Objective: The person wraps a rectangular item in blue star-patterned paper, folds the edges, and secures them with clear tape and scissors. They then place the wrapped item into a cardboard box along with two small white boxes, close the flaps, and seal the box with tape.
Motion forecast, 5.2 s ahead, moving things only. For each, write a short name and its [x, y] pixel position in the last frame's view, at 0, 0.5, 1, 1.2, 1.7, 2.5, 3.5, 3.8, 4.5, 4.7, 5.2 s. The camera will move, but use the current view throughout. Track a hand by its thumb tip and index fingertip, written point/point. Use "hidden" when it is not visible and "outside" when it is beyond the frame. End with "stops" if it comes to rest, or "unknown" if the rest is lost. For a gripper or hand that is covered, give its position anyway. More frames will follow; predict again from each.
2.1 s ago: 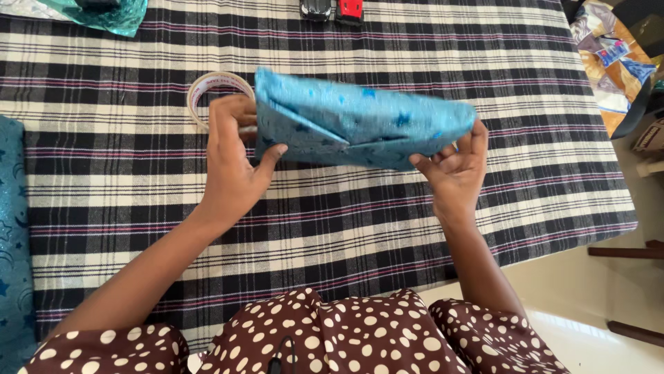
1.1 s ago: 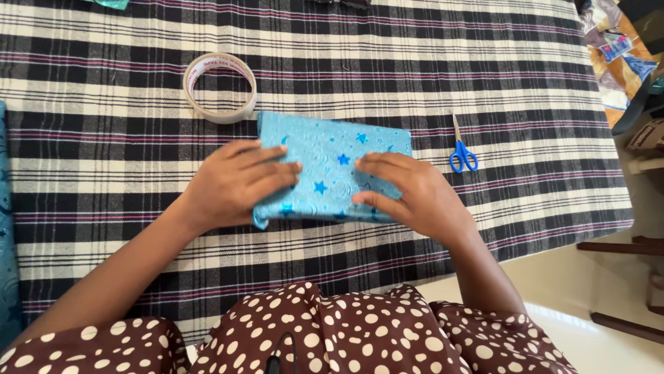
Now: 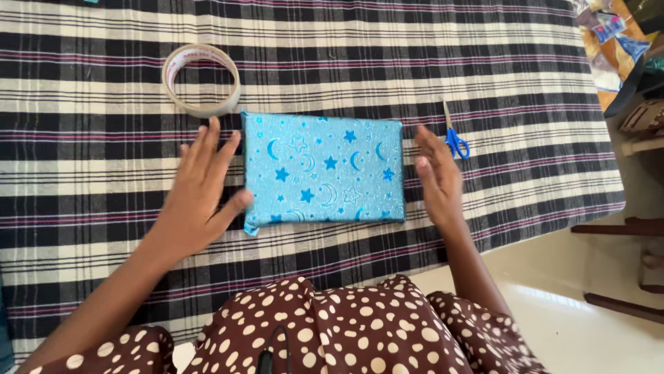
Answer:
blue star-patterned wrapped package: [324, 169] [335, 172] [344, 133] [345, 145] [340, 161] [337, 171] [334, 166] [336, 169] [339, 172] [336, 172] [342, 176]
left hand: [251, 194]/[235, 135] [268, 238]/[284, 164] [227, 129]/[264, 99] [230, 73]/[277, 78] [340, 16]/[361, 79] [344, 8]/[342, 31] [335, 53]/[336, 43] [348, 60]/[339, 51] [330, 81]/[337, 54] [331, 66]/[327, 56] [347, 51]/[344, 49]
right hand: [420, 154]/[421, 126] [401, 231]/[415, 167] [439, 124]/[425, 134] [421, 173]/[426, 170] [361, 177]/[376, 172] [352, 43]/[347, 29] [353, 38]/[349, 8] [366, 24]/[362, 7] [365, 54]/[369, 28] [353, 57]/[352, 32] [364, 76]/[356, 48]

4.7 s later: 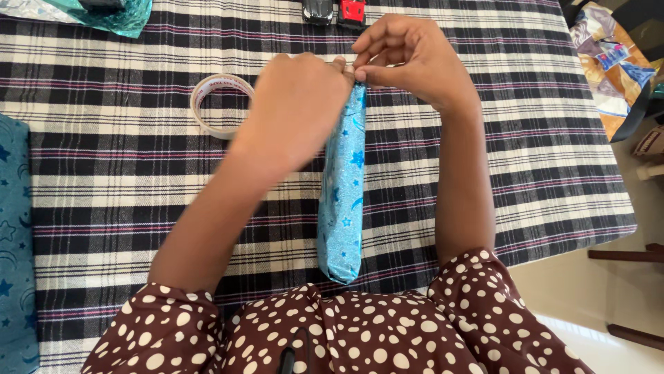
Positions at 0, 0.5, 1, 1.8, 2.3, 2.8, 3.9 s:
left hand: [339, 80]/[336, 72] [355, 67]/[352, 65] [330, 78]/[323, 76] [345, 60]/[343, 63] [346, 76]/[335, 72] [351, 69]/[342, 60] [362, 78]/[355, 70]
right hand: [360, 72]/[359, 50] [369, 90]/[362, 64] [361, 74]/[352, 63] [362, 51]/[364, 56] [362, 52]/[360, 58] [379, 47]/[363, 47] [388, 63]/[370, 58]

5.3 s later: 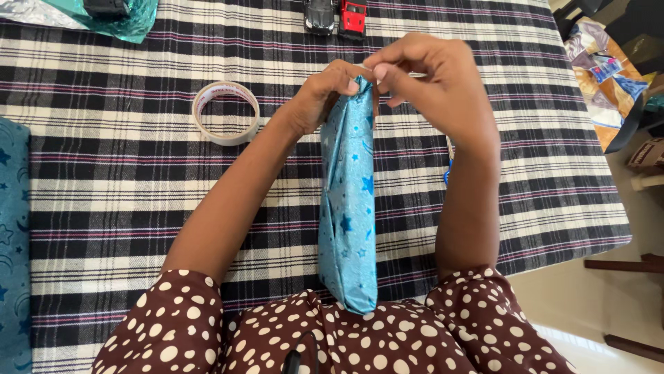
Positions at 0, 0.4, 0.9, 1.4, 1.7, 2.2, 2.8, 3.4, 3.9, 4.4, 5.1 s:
blue star-patterned wrapped package: [350, 194] [350, 187] [353, 190] [351, 191] [353, 193] [349, 191] [343, 187] [349, 186] [349, 189] [346, 197] [330, 204]
roll of clear tape: [226, 113] [226, 113] [226, 113] [226, 113] [226, 113] [226, 113] [226, 113] [227, 103] [226, 93] [308, 96] [356, 120]
left hand: [353, 90]/[374, 107] [356, 83]/[377, 97] [359, 87]/[384, 99] [359, 92]/[382, 96] [352, 90]/[388, 92] [359, 77]/[372, 95] [348, 86]/[361, 82] [239, 80]/[219, 66] [244, 73]/[248, 66] [349, 88]/[346, 79] [354, 80]/[360, 62]
right hand: [380, 63]/[372, 57] [371, 72]/[370, 53] [368, 76]/[384, 48] [370, 76]/[392, 42] [382, 80]/[392, 49] [393, 110]/[390, 89] [387, 77]/[373, 77] [389, 76]/[370, 82] [391, 72]/[367, 79] [394, 81]/[370, 86] [397, 92]/[378, 71]

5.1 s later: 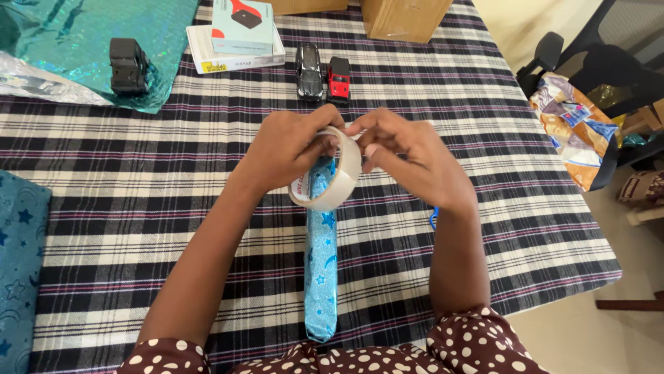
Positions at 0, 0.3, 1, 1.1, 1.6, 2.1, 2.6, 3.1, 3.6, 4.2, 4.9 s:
blue star-patterned wrapped package: [322, 247] [324, 250] [327, 251] [319, 251] [303, 256] [304, 256] [305, 255] [304, 256] [304, 256] [303, 256] [309, 256]
roll of clear tape: [325, 169] [329, 172] [380, 148] [374, 153] [369, 143] [368, 140] [365, 133] [362, 132] [358, 128] [339, 148] [372, 139]
left hand: [335, 142]/[337, 127] [339, 145]/[338, 128] [354, 150]/[340, 133] [345, 140]/[342, 125] [340, 130]/[334, 119] [338, 122]/[334, 112] [333, 120]/[322, 110] [330, 119]/[321, 109] [329, 119]/[317, 107] [322, 125]/[321, 115] [366, 149]/[350, 125]
right hand: [367, 148]/[350, 133] [344, 174]/[342, 127] [403, 193]/[388, 169] [396, 195]/[380, 173] [392, 174]/[367, 161] [386, 178]/[364, 166] [382, 139]/[363, 150] [387, 113]/[367, 152] [378, 117]/[367, 147] [381, 128]/[386, 92] [368, 141]/[382, 130]

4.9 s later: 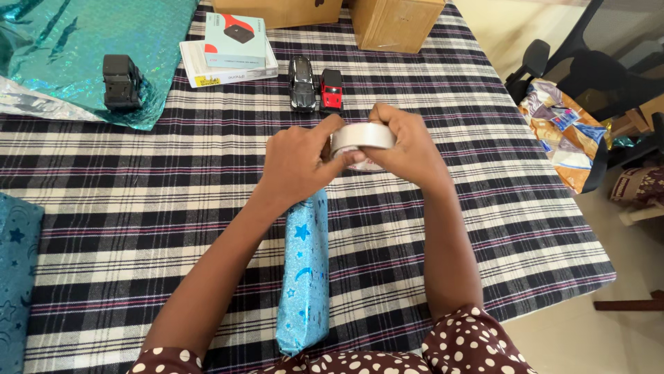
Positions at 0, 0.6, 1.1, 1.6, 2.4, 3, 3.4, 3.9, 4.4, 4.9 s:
blue star-patterned wrapped package: [305, 262] [309, 258] [315, 257] [321, 263] [322, 262] stops
roll of clear tape: [363, 145] [366, 160] [365, 169] [370, 172] [369, 173] [372, 175] [371, 175] [372, 174] [370, 174] [373, 179]
left hand: [359, 155]/[342, 132] [340, 147]/[344, 131] [348, 149]/[352, 141] [353, 151]/[356, 143] [348, 151]/[355, 141] [348, 154]/[353, 145] [353, 152]/[359, 141] [349, 150]/[354, 142] [348, 151]/[354, 145] [359, 158]/[363, 146]
right hand: [361, 147]/[374, 136] [390, 150]/[372, 175] [391, 167]/[372, 188] [389, 179]/[374, 194] [385, 188]/[394, 177] [373, 193]/[393, 176] [375, 193]/[392, 181] [390, 186]/[396, 175] [397, 179]/[396, 173] [403, 178]/[396, 182]

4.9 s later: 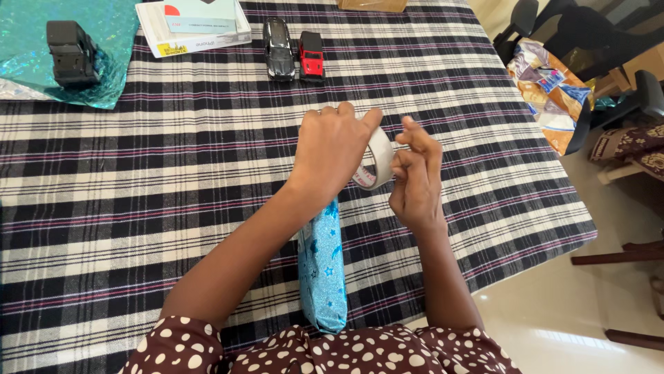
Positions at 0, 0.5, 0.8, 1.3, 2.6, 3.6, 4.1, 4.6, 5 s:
blue star-patterned wrapped package: [322, 249] [318, 243] [314, 241] [307, 236] [313, 246] [316, 244] [319, 242] [327, 244] [328, 243]
roll of clear tape: [370, 158] [367, 155] [368, 155] [379, 152] [361, 154] [361, 152] [363, 146] [375, 158] [373, 166]
small blue-handled scissors: [436, 193] [436, 193] [436, 193] [436, 193] [436, 193] [426, 188] [430, 167] [432, 157] [427, 155]
left hand: [354, 134]/[359, 121] [351, 129]/[354, 123] [350, 132]/[351, 122] [359, 103]/[343, 74] [381, 140]/[381, 122] [383, 158]/[387, 118] [380, 151]/[386, 119] [389, 166]/[400, 126] [388, 176]/[404, 138]
right hand: [403, 157]/[395, 161] [387, 172]/[393, 167] [384, 162]/[394, 168] [390, 121]/[403, 107] [384, 104]/[406, 59] [420, 202]/[435, 200] [424, 186]/[438, 178] [416, 189]/[454, 164] [415, 186]/[456, 152]

